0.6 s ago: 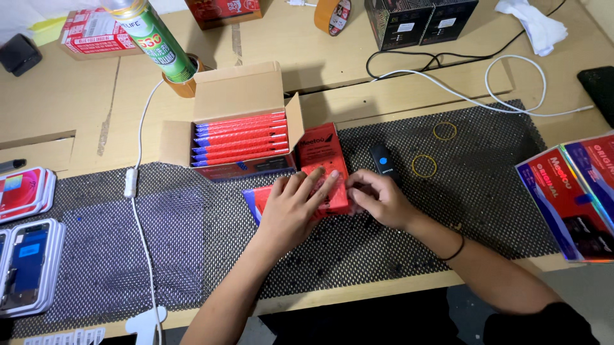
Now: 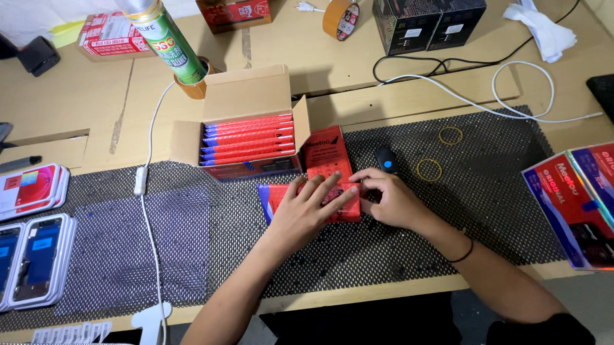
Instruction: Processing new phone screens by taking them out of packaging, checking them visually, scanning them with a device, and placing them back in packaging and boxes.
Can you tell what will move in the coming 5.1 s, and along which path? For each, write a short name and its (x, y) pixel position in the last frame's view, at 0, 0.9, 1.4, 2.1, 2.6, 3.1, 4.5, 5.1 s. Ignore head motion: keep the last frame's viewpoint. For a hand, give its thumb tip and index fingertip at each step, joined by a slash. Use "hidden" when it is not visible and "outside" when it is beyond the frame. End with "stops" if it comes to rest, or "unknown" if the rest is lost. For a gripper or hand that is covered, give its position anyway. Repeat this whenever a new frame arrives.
black phone screen: hidden hidden (364, 182) (380, 193) (329, 193) (329, 202) (335, 171) (348, 167)
clear printed protective film: hidden hidden hidden (380, 193) (329, 193) (329, 202) (331, 202) (313, 210)
left hand: (327, 216)/(352, 188) (325, 225)/(355, 195) (332, 221)/(351, 184) (334, 216)/(339, 174) (319, 195)/(308, 203) (319, 190)/(318, 189) (324, 215)/(316, 225) (287, 223)/(280, 222)
right hand: (351, 200)/(358, 198) (358, 210)/(360, 218) (362, 197)/(371, 204) (383, 162)/(383, 172) (348, 211)/(345, 195) (336, 241)/(341, 246) (338, 219)/(342, 231) (340, 217)/(347, 226)

